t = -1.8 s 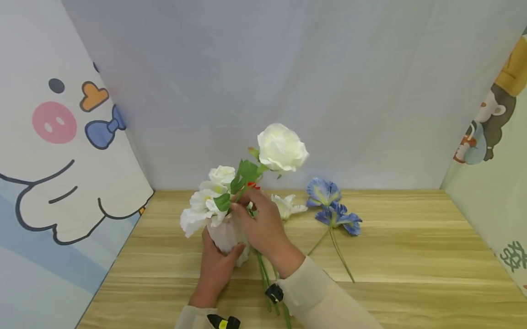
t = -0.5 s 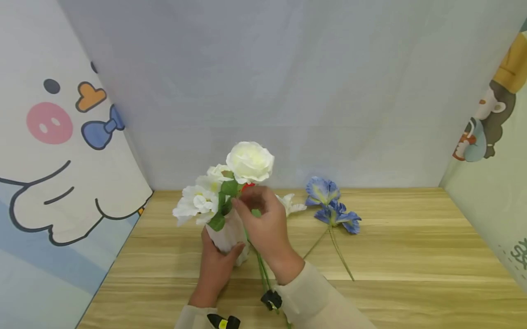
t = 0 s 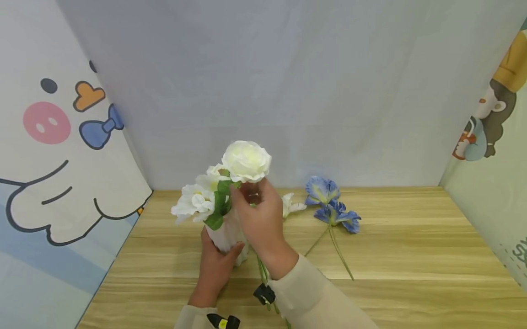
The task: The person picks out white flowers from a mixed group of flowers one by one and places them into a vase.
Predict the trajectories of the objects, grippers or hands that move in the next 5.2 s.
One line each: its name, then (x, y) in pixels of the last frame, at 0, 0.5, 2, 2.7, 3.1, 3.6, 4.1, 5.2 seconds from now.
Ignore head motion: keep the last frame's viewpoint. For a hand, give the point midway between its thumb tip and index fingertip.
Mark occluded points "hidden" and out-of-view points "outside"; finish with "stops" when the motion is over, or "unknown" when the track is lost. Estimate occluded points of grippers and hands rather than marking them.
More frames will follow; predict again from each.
open white rose with leafy stem: (245, 164) (246, 179) (241, 172) stops
white iris with thin stem: (290, 207) (290, 207) (290, 207) (290, 207) (283, 208) (285, 205) (290, 202) (312, 196)
right hand: (234, 187) (233, 190) (279, 219) (278, 231) (276, 233) (278, 235) (277, 235) (279, 220)

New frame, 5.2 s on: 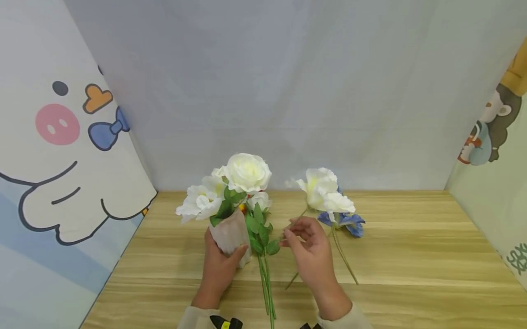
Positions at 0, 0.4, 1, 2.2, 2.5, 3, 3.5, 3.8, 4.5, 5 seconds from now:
white iris with thin stem: (319, 196) (325, 179) (331, 167) (334, 165) (325, 169) (319, 173) (297, 186) (291, 192) (278, 191) (252, 187)
right hand: (283, 222) (284, 207) (283, 195) (277, 184) (272, 188) (268, 192) (249, 202) (244, 206) (236, 203) (229, 197)

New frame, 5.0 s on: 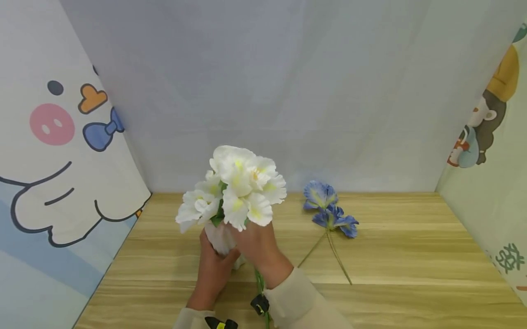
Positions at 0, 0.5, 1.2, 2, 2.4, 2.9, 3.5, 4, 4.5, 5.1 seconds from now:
white iris with thin stem: (248, 188) (232, 194) (209, 203) (199, 214) stops
left hand: (226, 228) (228, 229) (226, 228) (234, 236) (233, 231) stops

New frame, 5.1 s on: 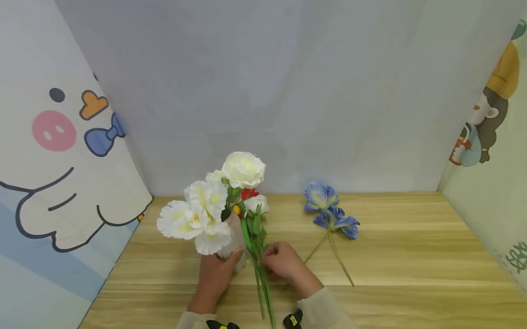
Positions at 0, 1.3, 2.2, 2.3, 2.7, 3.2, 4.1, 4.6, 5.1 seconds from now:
half-open white rose with leafy stem: (256, 207) (311, 167) (381, 185) (390, 187) (405, 187) (404, 180) (419, 171) (408, 165) (382, 160)
right hand: (260, 253) (275, 222) (287, 217) (292, 214) (298, 205) (294, 196) (303, 179) (292, 179) (273, 184)

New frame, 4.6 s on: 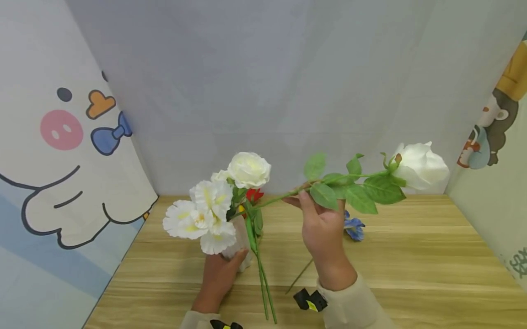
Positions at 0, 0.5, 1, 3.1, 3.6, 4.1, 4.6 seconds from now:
half-open white rose with leafy stem: (415, 168) (388, 163) (363, 157) (273, 174) (274, 174) (276, 173) (275, 159)
right hand: (297, 180) (278, 185) (264, 187) (238, 203) (296, 214) (253, 207) (251, 182)

